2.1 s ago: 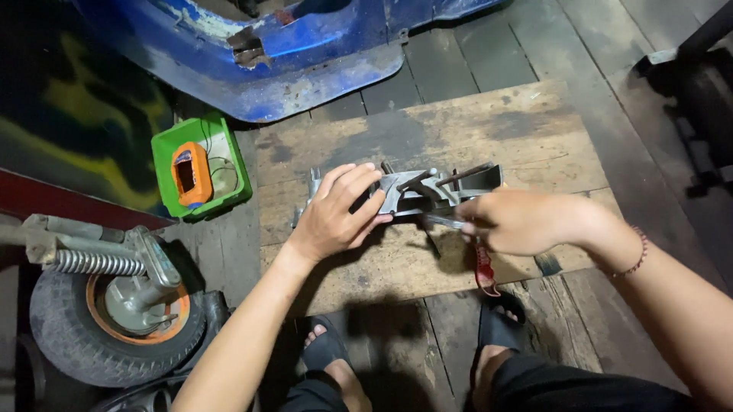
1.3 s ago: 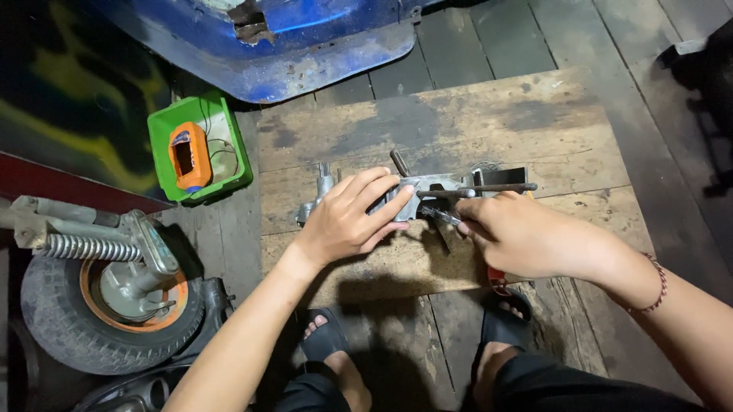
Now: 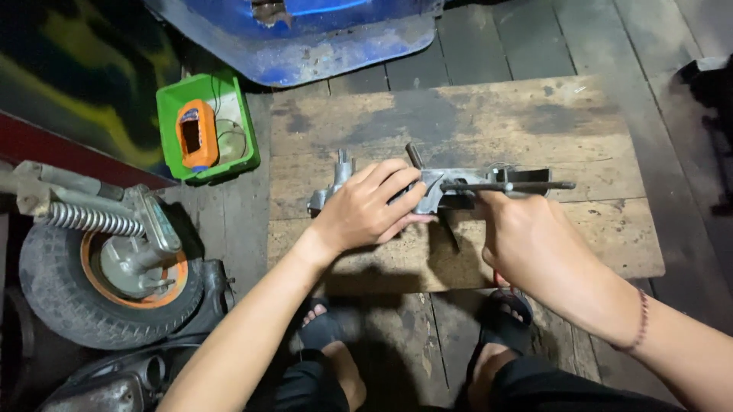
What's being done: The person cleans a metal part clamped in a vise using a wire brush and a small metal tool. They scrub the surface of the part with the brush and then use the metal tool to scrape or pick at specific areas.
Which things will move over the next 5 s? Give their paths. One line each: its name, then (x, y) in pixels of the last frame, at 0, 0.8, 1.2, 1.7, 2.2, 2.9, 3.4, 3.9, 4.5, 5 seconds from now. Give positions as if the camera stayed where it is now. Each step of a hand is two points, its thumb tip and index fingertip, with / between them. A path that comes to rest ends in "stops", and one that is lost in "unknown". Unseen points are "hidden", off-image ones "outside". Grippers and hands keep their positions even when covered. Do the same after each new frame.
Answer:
small thin metal scraping tool: (472, 197) (457, 183) (453, 178) (446, 173) (477, 194) (460, 198) (439, 198) (445, 204) (441, 223) (451, 205)
left hand: (428, 219)/(426, 186) (422, 211)/(421, 178) (422, 210)/(421, 176) (421, 212)/(428, 173) (424, 218)/(443, 181) (427, 220)/(434, 188) (425, 219)/(416, 168) (419, 224)/(408, 173) stops
right hand: (495, 229)/(484, 211) (485, 218)/(473, 199) (481, 215)/(472, 195) (464, 205)/(458, 191) (522, 242)/(503, 217) (477, 240)/(478, 220) (447, 233)/(444, 221) (457, 230)/(459, 239) (468, 274)/(455, 238) (478, 227)/(471, 214)

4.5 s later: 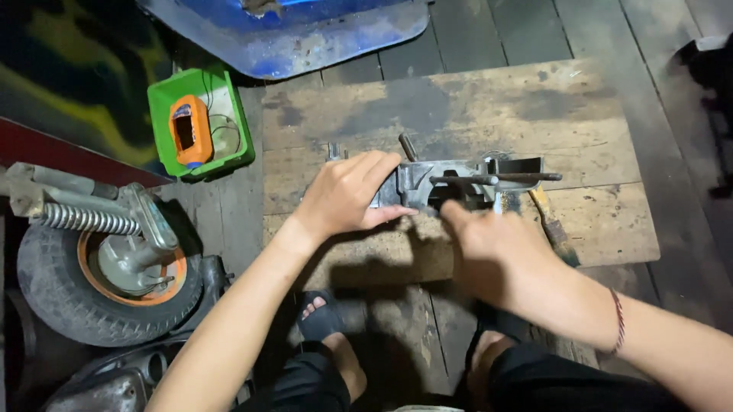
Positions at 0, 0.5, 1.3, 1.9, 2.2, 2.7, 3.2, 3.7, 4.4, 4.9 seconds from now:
small thin metal scraping tool: (434, 213) (443, 195) (436, 203) (443, 197) (441, 202) (439, 194) (436, 212) (446, 192) (438, 212) (437, 207)
right hand: (461, 263)/(448, 228) (470, 216)/(463, 203) (453, 222)/(454, 240) (454, 212)/(456, 219) (454, 217)/(454, 222) (454, 231)/(456, 240) (451, 230)/(457, 239) (462, 213)/(468, 224) (458, 216)/(468, 225) (451, 225)/(459, 237)

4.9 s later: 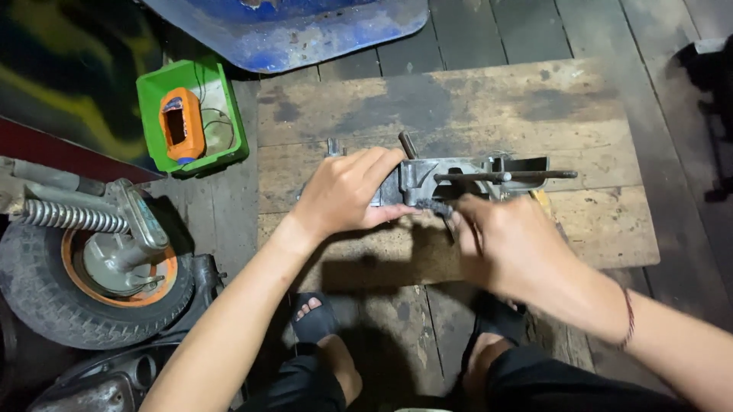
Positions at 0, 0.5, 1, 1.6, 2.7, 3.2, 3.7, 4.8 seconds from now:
small thin metal scraping tool: (441, 209) (439, 215) (447, 196) (448, 198) (447, 195) (446, 195) (436, 213) (444, 200)

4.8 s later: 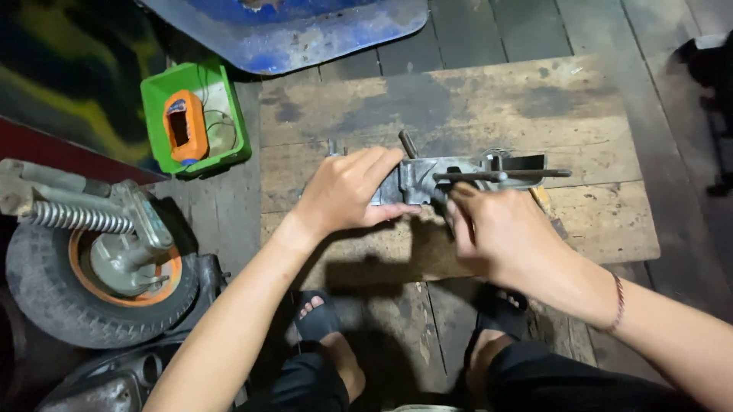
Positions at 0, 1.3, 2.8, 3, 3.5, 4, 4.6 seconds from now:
right hand: (449, 228)/(456, 238) (454, 226)/(462, 233) (459, 224)/(467, 237) (458, 212)/(471, 223) (457, 215)/(468, 224) (460, 219)/(475, 231) (459, 220)/(468, 235)

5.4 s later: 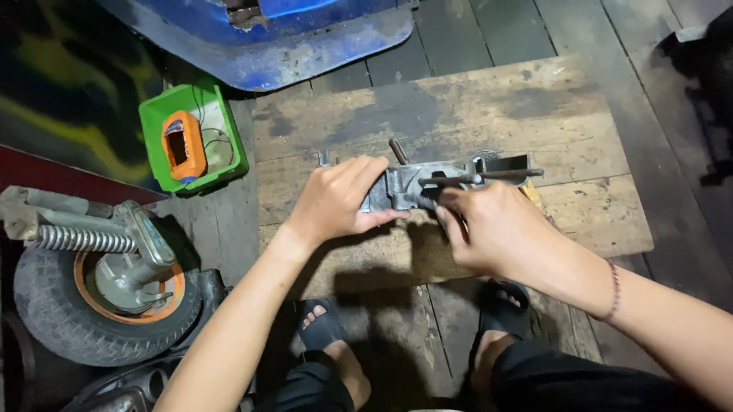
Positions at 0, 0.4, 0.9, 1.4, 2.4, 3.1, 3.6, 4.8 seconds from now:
grey metal engine casing with studs: (405, 185) (406, 185) (407, 186) (408, 186) (409, 186) (421, 180) (424, 184) (430, 182)
small thin metal scraping tool: (428, 203) (429, 194) (429, 208) (430, 203) (432, 199) (488, 239) (484, 234) hidden
left hand: (403, 219)/(389, 167) (404, 220)/(387, 167) (407, 220)/(390, 166) (406, 221)/(390, 169) (408, 218)/(390, 167) (407, 199)/(415, 191) (412, 209)/(408, 199) (416, 214)/(419, 187)
right hand: (450, 221)/(454, 223) (449, 217)/(447, 217) (448, 231)/(448, 229) (451, 225)/(452, 224) (446, 214)/(454, 228) (538, 255)/(533, 270) (513, 233)/(521, 250) (465, 258)/(467, 254)

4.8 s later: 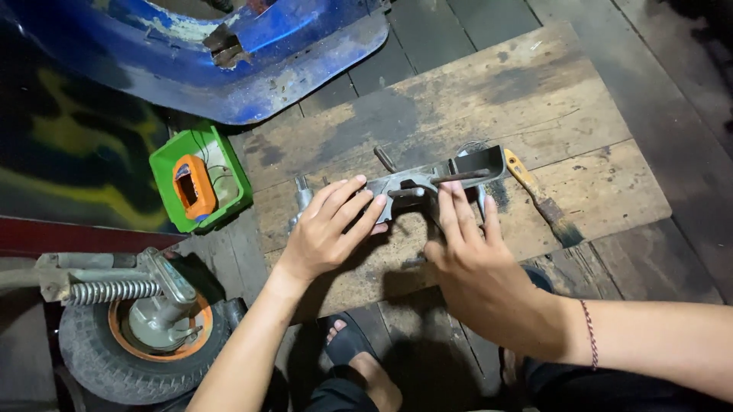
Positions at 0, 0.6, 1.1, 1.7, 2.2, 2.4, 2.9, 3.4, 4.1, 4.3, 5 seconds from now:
small thin metal scraping tool: hidden hidden (469, 184) (458, 181) (458, 181) (462, 172) (466, 167) (466, 167) (465, 175) (464, 171) (467, 164)
left hand: (387, 228)/(384, 201) (385, 223)/(378, 197) (376, 211)/(375, 194) (373, 215)/(375, 210) (374, 214)/(380, 201) (381, 216)/(380, 192) (379, 218)/(372, 182) stops
right hand: (448, 261)/(451, 256) (456, 259)/(464, 246) (485, 214)/(481, 217) (472, 195)/(473, 212) (475, 196)/(478, 218) (475, 191)/(478, 212) (481, 175)/(488, 192) (483, 191)/(489, 209) (484, 174)/(497, 194) (482, 172)/(500, 192) (480, 178)/(500, 200)

